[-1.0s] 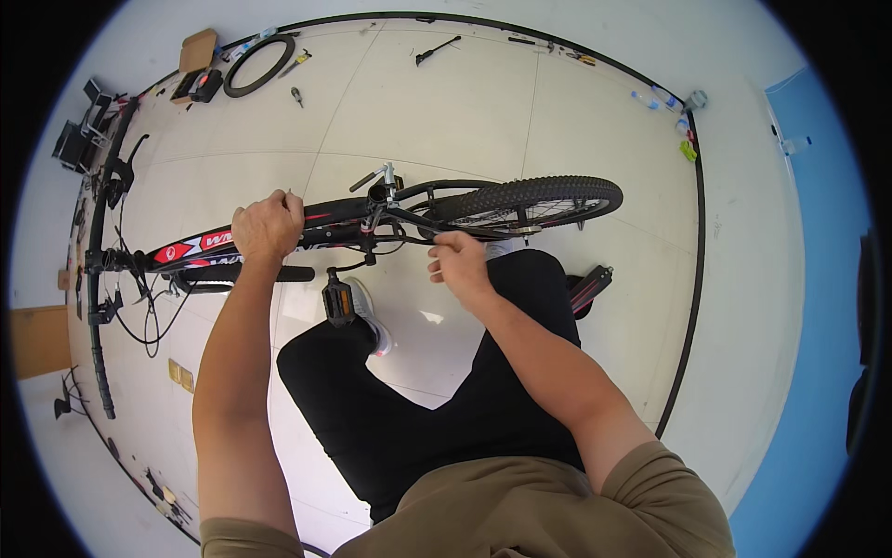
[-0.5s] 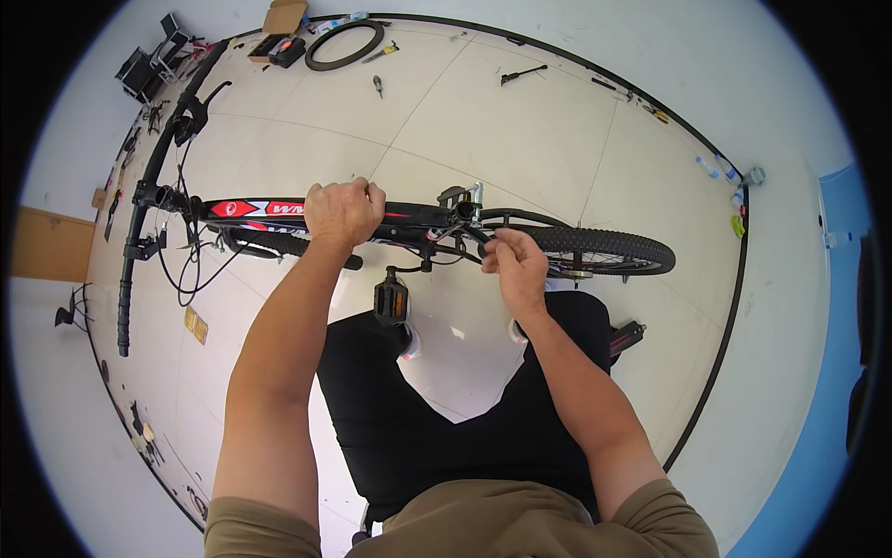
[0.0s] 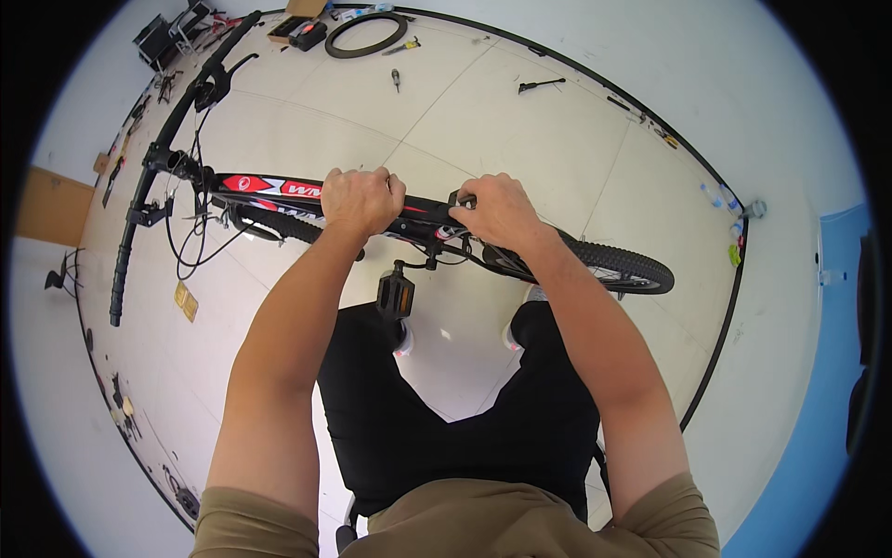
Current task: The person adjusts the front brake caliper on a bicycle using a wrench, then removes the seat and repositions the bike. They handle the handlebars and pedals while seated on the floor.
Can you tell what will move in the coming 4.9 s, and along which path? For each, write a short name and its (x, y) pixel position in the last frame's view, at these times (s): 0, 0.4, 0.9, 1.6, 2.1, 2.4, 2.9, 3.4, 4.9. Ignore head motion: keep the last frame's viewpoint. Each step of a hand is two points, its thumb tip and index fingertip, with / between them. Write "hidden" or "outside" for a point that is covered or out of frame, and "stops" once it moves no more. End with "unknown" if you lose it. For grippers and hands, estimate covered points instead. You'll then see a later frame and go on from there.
right hand: (460, 210)/(472, 202) (463, 193)/(476, 198) (502, 185)/(507, 197) (507, 188)/(506, 191) (502, 200)/(499, 208) (506, 179)/(502, 193) (481, 181)/(476, 184) (454, 179)/(466, 184) (477, 169)/(494, 181)

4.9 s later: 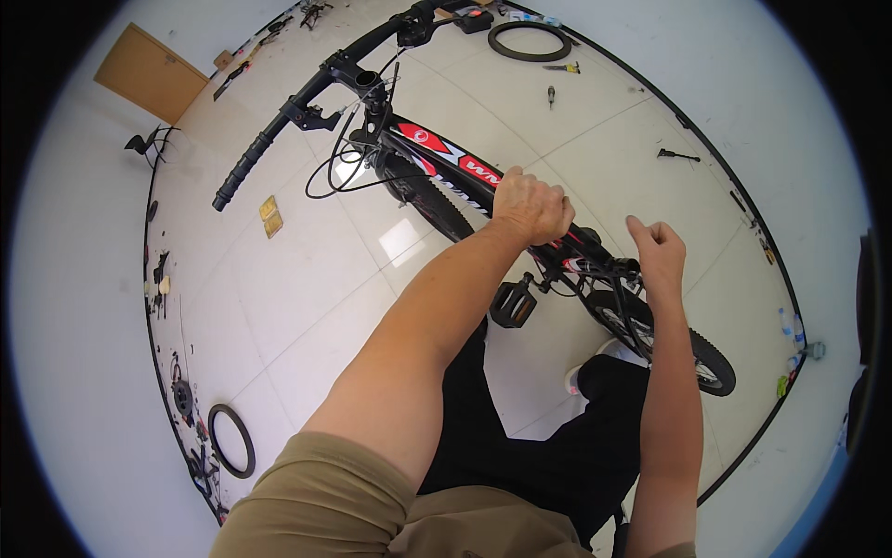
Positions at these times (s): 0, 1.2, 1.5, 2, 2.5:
right hand: (633, 225)/(641, 241) (615, 237)/(622, 231) (601, 219)/(603, 212) (651, 263)/(648, 256) (608, 249)/(619, 257)

